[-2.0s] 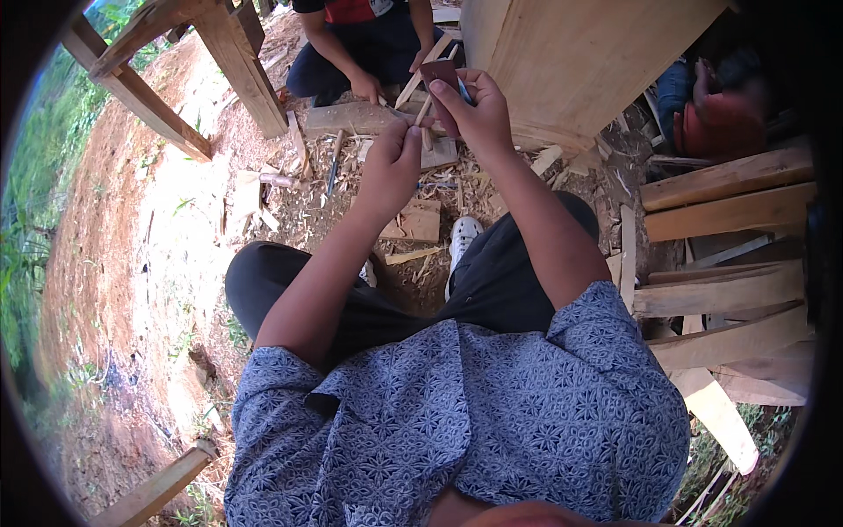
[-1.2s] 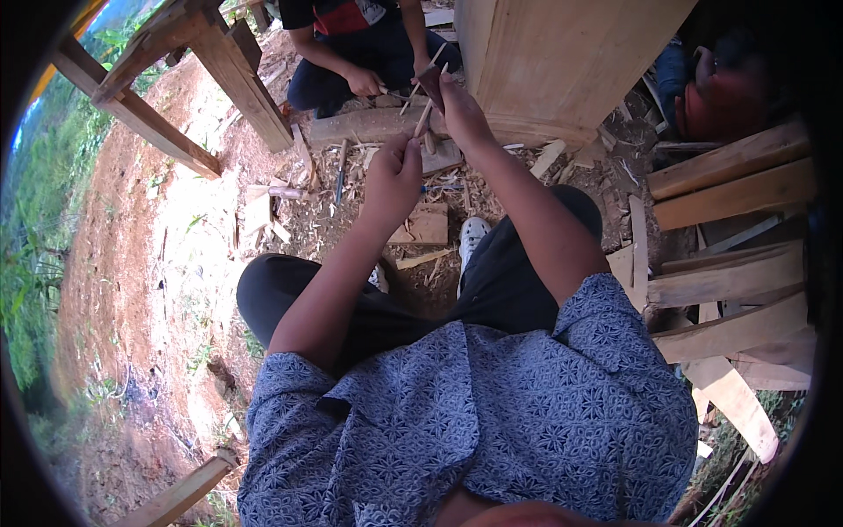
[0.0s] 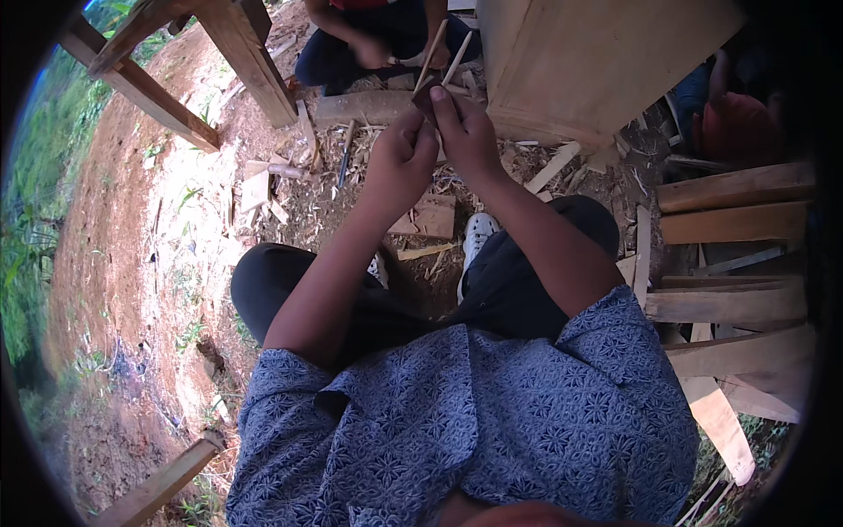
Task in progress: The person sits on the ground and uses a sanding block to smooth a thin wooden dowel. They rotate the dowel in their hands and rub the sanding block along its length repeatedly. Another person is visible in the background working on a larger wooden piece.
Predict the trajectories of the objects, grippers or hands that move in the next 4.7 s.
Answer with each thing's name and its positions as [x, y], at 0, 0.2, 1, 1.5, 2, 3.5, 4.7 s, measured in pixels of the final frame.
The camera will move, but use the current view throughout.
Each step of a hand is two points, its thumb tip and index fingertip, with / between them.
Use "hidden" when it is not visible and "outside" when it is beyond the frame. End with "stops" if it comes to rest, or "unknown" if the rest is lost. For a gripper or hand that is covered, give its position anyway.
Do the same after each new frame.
folded brown sandpaper: [428, 99] [441, 69] [453, 63] [449, 58] [437, 72] [427, 109] [412, 108]
left hand: [432, 124]/[439, 105] [441, 130]/[446, 110] [434, 140]/[451, 124] [430, 144]/[445, 122] [426, 140]/[439, 119] [426, 137]/[438, 105] [415, 136]/[429, 109]
right hand: [435, 81]/[435, 95] [452, 59]/[440, 74] [460, 56]/[455, 74] [454, 57]/[447, 77] [447, 65]/[444, 81] [434, 100]/[433, 108] [418, 98]/[431, 114]

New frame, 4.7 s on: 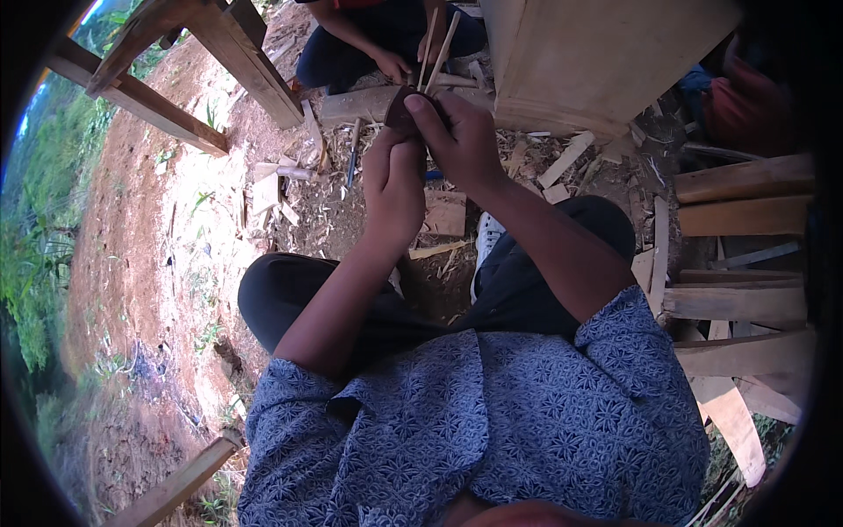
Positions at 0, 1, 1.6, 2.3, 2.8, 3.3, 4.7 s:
thin wooden dowel: [427, 92] [442, 92] [440, 97] [424, 95] [418, 90] [428, 95] [501, 163]
folded brown sandpaper: [406, 112] [423, 87] [451, 51] [423, 92] [421, 100] [415, 113] [505, 84]
left hand: [409, 143]/[424, 112] [436, 138]/[450, 145] [446, 140]/[464, 125] [441, 137]/[445, 113] [432, 130]/[442, 109] [440, 133]/[448, 113] [471, 151]/[480, 135]
right hand: [410, 103]/[428, 116] [429, 80]/[446, 108] [448, 59]/[450, 83] [428, 79]/[433, 98] [434, 72]/[439, 95] [423, 92]/[428, 106] [531, 52]/[471, 77]

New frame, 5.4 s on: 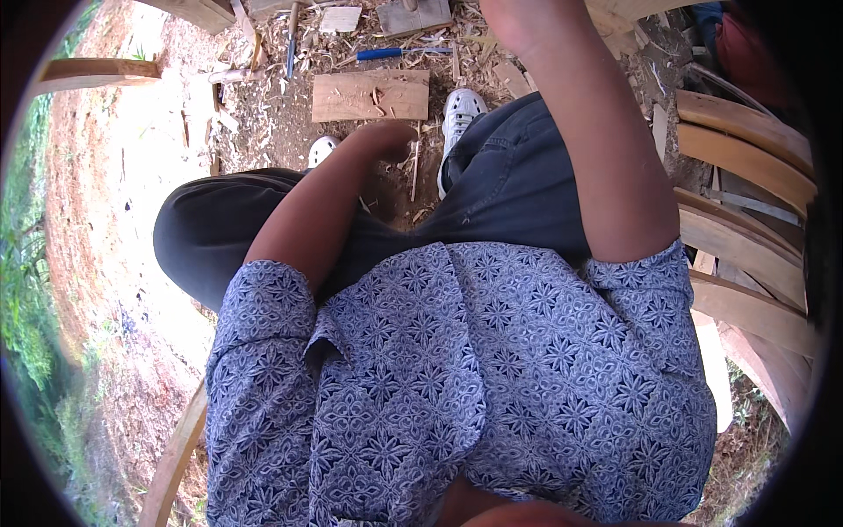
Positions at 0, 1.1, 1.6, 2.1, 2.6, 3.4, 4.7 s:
thin wooden dowel: [416, 163] outside outside outside outside outside outside

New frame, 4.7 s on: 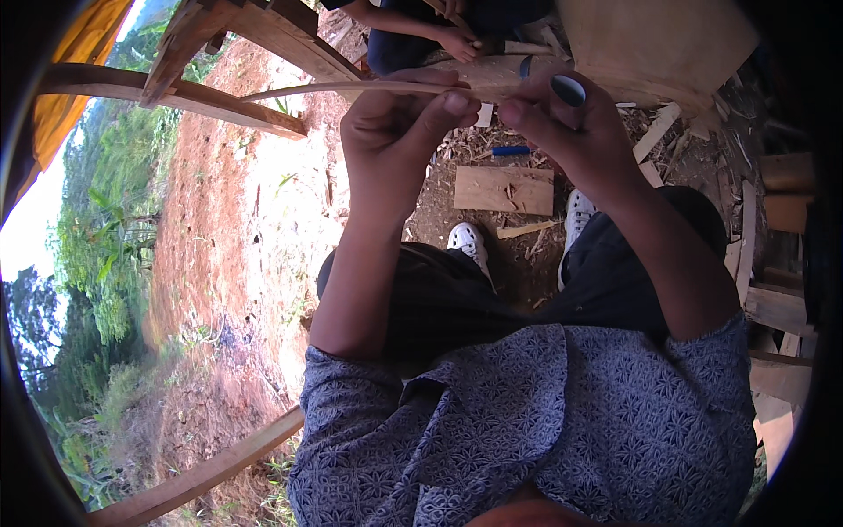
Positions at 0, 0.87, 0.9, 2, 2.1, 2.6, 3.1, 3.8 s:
thin wooden dowel: [379, 86] [395, 70] [394, 69] [536, 100] [539, 103] [537, 107] [529, 138] [419, 63]
folded brown sandpaper: [568, 100] [583, 74] [585, 70] [606, 53] [609, 47] [605, 62] [583, 54] [591, 69]
left hand: [447, 98]/[446, 76] [299, 85]/[306, 70] [299, 85]/[307, 70] [520, 122]/[543, 161] [533, 128]/[544, 153] [531, 124]/[550, 162] [520, 137]/[531, 132] [389, 73]/[402, 51]
right hand: [505, 112]/[507, 108] [528, 71]/[538, 95] [531, 68]/[540, 91] [548, 41]/[546, 53] [554, 51]/[558, 61] [554, 56]/[528, 46] [542, 52]/[532, 54] [538, 66]/[512, 54]

